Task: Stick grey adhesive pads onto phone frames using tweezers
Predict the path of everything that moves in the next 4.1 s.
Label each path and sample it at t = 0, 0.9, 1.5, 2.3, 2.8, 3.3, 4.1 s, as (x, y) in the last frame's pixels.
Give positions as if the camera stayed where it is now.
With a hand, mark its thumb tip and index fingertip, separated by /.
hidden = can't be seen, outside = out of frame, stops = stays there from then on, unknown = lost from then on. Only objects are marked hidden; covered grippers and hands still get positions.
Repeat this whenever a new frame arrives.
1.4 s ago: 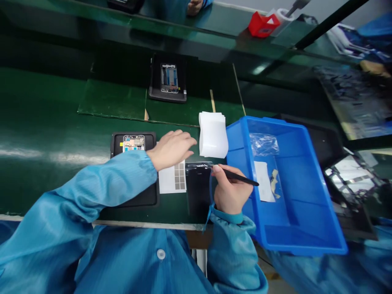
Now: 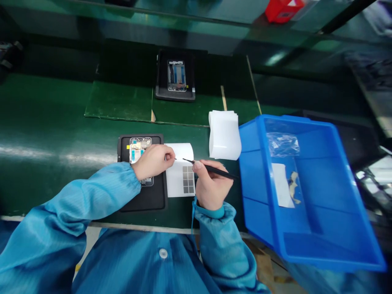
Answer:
black tweezers: (209, 168) (231, 178) (233, 178) (189, 161) (157, 146) stops
left hand: (170, 159)/(174, 163) (177, 156)/(178, 151) (178, 157)/(180, 150) (130, 149)/(133, 147) (131, 155)/(135, 147) stops
right hand: (195, 161)/(199, 161) (214, 169)/(215, 168) (216, 168)/(218, 168) (172, 156)/(175, 156) (143, 144)/(147, 145) stops

